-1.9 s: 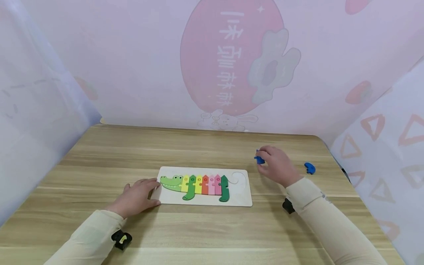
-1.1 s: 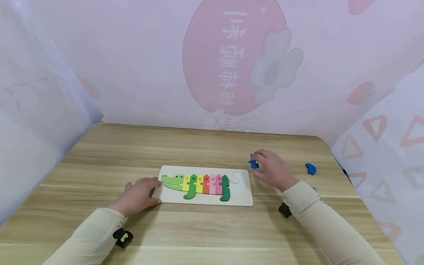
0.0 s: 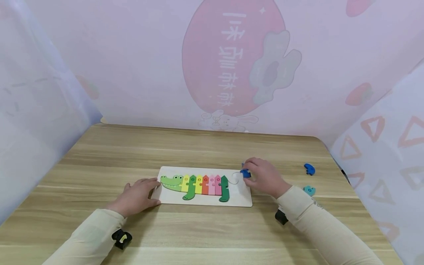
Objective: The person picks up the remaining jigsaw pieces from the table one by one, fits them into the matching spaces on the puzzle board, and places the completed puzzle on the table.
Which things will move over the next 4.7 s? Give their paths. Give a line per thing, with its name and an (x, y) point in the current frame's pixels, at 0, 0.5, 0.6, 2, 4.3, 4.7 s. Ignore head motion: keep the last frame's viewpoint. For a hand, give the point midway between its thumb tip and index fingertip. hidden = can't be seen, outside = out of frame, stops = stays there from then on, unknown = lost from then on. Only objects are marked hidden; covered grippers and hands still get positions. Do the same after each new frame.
dark blue puzzle piece: hidden (244, 176) (244, 177) (237, 184) (232, 188) (232, 188)

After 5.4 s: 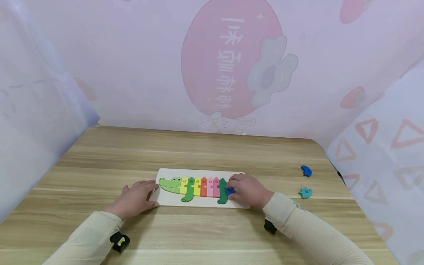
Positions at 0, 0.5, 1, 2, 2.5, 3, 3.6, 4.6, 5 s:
right hand: (220, 193) (220, 193) (219, 191) (220, 183) (222, 177) (226, 174) (229, 171) (237, 170) (241, 170)

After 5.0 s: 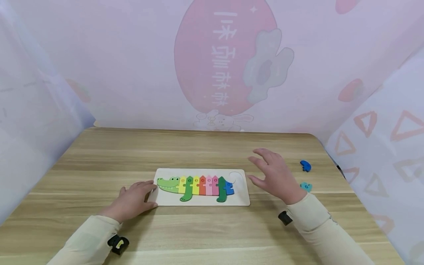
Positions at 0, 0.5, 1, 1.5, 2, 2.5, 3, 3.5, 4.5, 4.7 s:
right hand: (240, 168) (246, 168) (251, 167) (260, 166) (265, 166) (269, 167) (272, 168) (274, 170) (280, 174) (281, 176)

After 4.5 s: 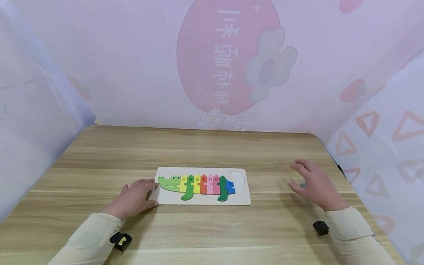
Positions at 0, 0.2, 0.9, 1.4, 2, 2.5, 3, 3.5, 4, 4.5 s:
right hand: (281, 174) (283, 175) (287, 180) (289, 181) (291, 184) (291, 188) stops

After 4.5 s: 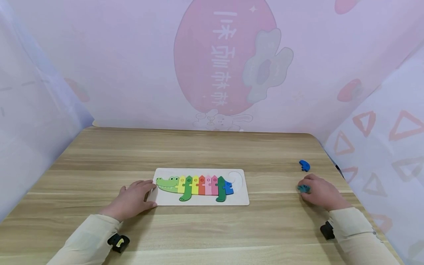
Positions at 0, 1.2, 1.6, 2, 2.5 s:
teal puzzle piece: (304, 188) (301, 183) (293, 175) (287, 172) (278, 170)
right hand: (290, 191) (289, 183) (281, 176) (275, 173) (267, 172)

